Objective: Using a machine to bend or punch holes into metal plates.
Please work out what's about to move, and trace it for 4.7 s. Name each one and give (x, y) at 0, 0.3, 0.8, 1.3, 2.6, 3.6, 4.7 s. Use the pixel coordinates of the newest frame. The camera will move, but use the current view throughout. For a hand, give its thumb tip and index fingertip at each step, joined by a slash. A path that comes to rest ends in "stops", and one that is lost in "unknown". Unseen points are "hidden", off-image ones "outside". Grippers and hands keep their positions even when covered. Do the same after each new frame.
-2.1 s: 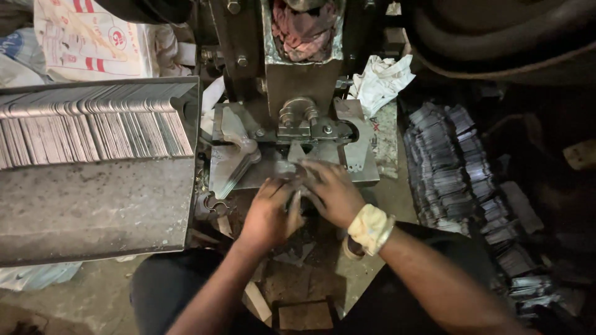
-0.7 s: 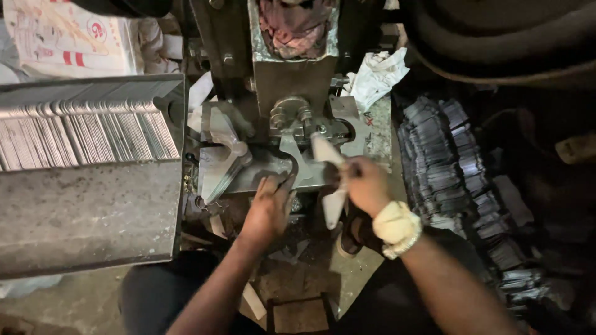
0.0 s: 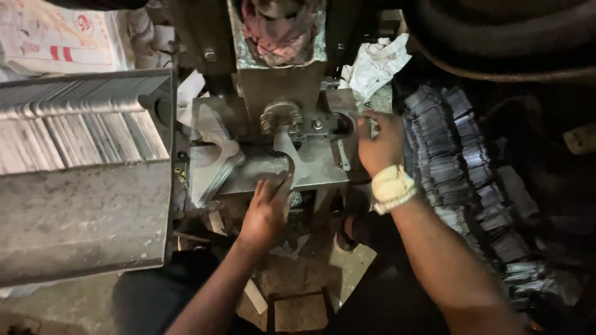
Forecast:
notched metal plate: (297, 163) (289, 165) (299, 187) (294, 172) (359, 125) (353, 139) (353, 139)
notched metal plate: (227, 149) (227, 149) (227, 149) (225, 149) (299, 166) (300, 178) (371, 151)
notched metal plate: hidden hidden hidden hidden (229, 151) (229, 151) (294, 168)
left hand: (287, 201)/(291, 177) (288, 201)/(288, 181) (220, 180)/(212, 159) (212, 175)/(211, 159) (289, 199)/(294, 179) (215, 182)/(210, 161) (289, 198)/(288, 178)
right hand: (359, 124)/(364, 118) (303, 190)/(292, 164) (297, 173)/(294, 180) (296, 154)/(290, 162) (356, 120)/(359, 116) (299, 162)/(294, 170) (376, 140)/(377, 142)

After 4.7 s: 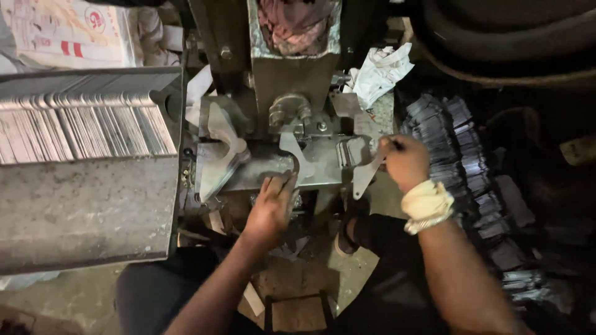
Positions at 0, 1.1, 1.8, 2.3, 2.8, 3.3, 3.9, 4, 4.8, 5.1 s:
notched metal plate: (375, 152) (368, 132) (368, 132) (368, 132) hidden hidden hidden hidden hidden hidden
notched metal plate: (301, 165) (302, 173) (300, 169) (307, 173) (376, 129) (357, 130) stops
notched metal plate: (235, 147) (235, 147) (233, 142) (297, 167) (303, 162) (304, 164) (293, 189) (299, 202) (303, 173) (334, 181)
notched metal plate: hidden hidden hidden (237, 146) (237, 146) (237, 146) (237, 146) (237, 146) (266, 160) (302, 170)
left hand: (295, 194)/(294, 174) (283, 204)/(283, 181) (223, 171)/(223, 151) (283, 208)/(290, 182) (289, 199)/(297, 172) (289, 199)/(298, 172) (293, 217)/(297, 190) (278, 212)/(274, 171) (242, 190)/(246, 165) (288, 203)/(294, 181)
right hand: (381, 141)/(382, 143) (304, 200)/(296, 183) (300, 152)/(294, 160) (314, 161)/(311, 162) (384, 114)/(383, 113) (366, 121)/(367, 111) (310, 214)/(299, 198) (306, 211)/(303, 211) (305, 158)/(299, 164) (336, 173)/(335, 173)

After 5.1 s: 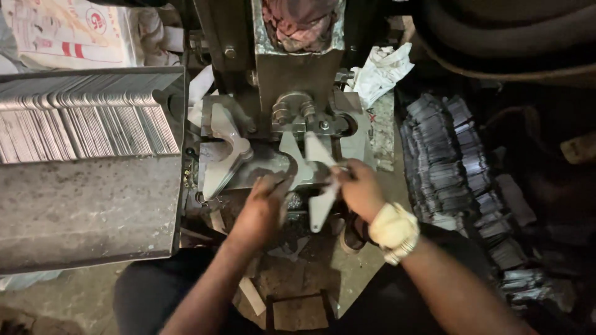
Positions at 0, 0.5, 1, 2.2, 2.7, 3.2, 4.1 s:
notched metal plate: (332, 179) (357, 128) (360, 127) (360, 127) (360, 127) hidden hidden
notched metal plate: (301, 167) (304, 162) (298, 162) (296, 170) (354, 169) (360, 124) (360, 136)
notched metal plate: (237, 146) (237, 146) (237, 146) (246, 145) (302, 166) (306, 164) (304, 192)
left hand: (287, 199)/(293, 178) (289, 200)/(296, 172) (294, 192)/(295, 171) (240, 197)/(244, 164) (293, 195)/(294, 175) (286, 200)/(295, 177) (242, 178)/(237, 154)
right hand: (334, 170)/(333, 170) (358, 117)/(363, 115) (308, 183)/(303, 161) (297, 155)/(293, 159) (360, 161)/(361, 156) (359, 122)/(363, 116) (305, 190)/(300, 187)

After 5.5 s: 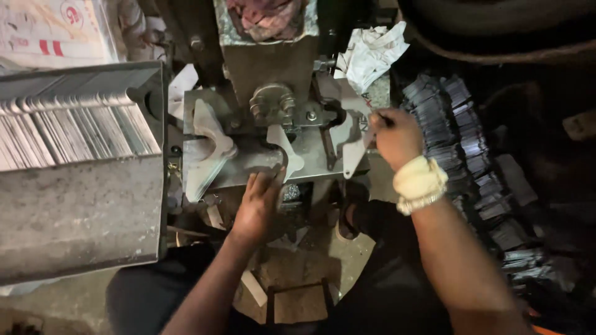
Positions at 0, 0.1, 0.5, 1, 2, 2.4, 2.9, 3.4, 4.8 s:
notched metal plate: (361, 126) (354, 116) (346, 118) (346, 118) (346, 118) (346, 118) hidden hidden hidden
notched metal plate: (292, 160) (291, 159) (291, 158) (277, 172) (289, 163) (335, 166) (349, 113) (349, 124) (349, 124)
notched metal plate: (220, 144) (220, 144) (220, 144) (220, 144) (256, 162) (290, 157) (288, 158) (282, 158) (280, 166)
notched metal plate: hidden hidden hidden hidden (217, 147) (217, 147) (217, 147) (217, 147) (268, 159)
left hand: (278, 196)/(284, 170) (279, 190)/(284, 167) (284, 190)/(284, 168) (274, 202)/(267, 184) (238, 195)/(241, 180) (281, 192)/(281, 170) (275, 197)/(279, 177) (278, 199)/(278, 177) (255, 204)/(260, 188)
right hand: (373, 117)/(375, 114) (361, 107)/(361, 104) (346, 116)/(353, 110) (293, 194)/(284, 182) (288, 148)/(283, 155) (343, 156)/(343, 151) (349, 104)/(354, 100) (292, 194)/(279, 161) (286, 153)/(285, 151)

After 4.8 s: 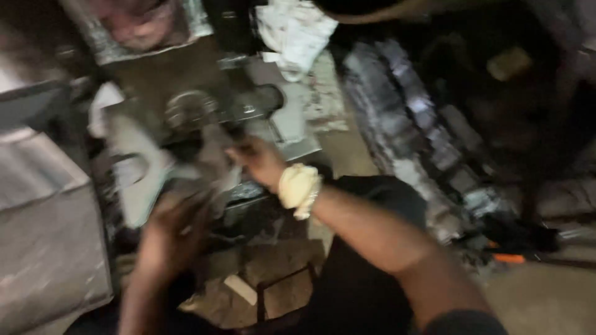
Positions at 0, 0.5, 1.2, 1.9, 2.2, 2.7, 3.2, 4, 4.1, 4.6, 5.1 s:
notched metal plate: (229, 166) (306, 115) (297, 96) (297, 96) (297, 96) (297, 96) hidden hidden hidden hidden hidden
notched metal plate: (210, 163) (236, 157) (225, 137) (247, 168) (238, 163) (248, 169) (308, 101) (292, 99) stops
notched metal plate: (156, 163) (156, 163) (156, 163) (156, 163) (156, 163) (221, 166) (233, 152) (230, 156) (227, 168) (237, 165) (237, 165)
notched metal plate: hidden hidden hidden hidden hidden (157, 158) (157, 158) (157, 158) (157, 158) (157, 158) (192, 169)
left hand: (206, 213)/(208, 194) (231, 197)/(231, 175) (253, 171)/(245, 161) (155, 184)/(138, 166) (149, 191)/(142, 167) (209, 207)/(211, 187) (232, 184)/(227, 167) (232, 192)/(226, 172) (221, 202)/(220, 180) (154, 190)/(144, 171) (170, 206)/(168, 183)
right hand: (231, 152)/(231, 149) (306, 102)/(305, 101) (227, 179)/(217, 155) (242, 145)/(241, 156) (231, 139)/(232, 154) (247, 152)/(246, 157) (311, 87)/(316, 84) (241, 181)/(226, 161) (241, 191)/(223, 174) (233, 143)/(230, 152) (234, 143)/(230, 154)

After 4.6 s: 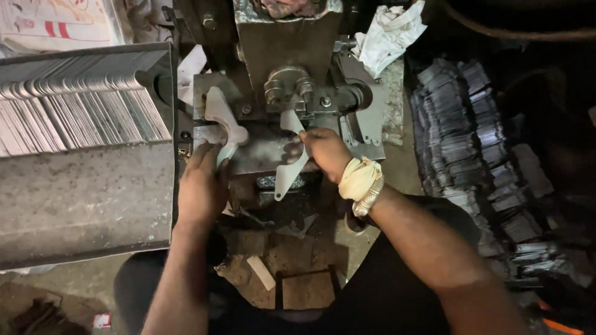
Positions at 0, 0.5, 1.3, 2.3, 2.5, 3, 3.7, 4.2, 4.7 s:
notched metal plate: (301, 155) (303, 155) (375, 99) (361, 108) (361, 108) (361, 108) (361, 108) (361, 108) hidden
notched metal plate: (235, 135) (268, 149) (306, 145) (310, 157) (303, 191) (301, 154) (303, 153) (372, 118) (358, 102)
notched metal plate: hidden (235, 133) (235, 133) (235, 133) (235, 133) (235, 133) (238, 136) (303, 144) (306, 146)
left hand: (225, 161)/(221, 141) (240, 179)/(245, 157) (298, 180)/(300, 162) (299, 196)/(300, 169) (267, 210)/(269, 164) (223, 166)/(223, 141) (226, 169)/(229, 147) (291, 182)/(298, 156) (292, 184)/(298, 158)
right hand: (301, 133)/(294, 142) (303, 134)/(296, 144) (378, 85)/(382, 83) (312, 193)/(301, 163) (311, 195)/(306, 189) (304, 134)/(297, 141) (310, 140)/(304, 142) (380, 110)/(380, 110) (368, 93)/(374, 77)

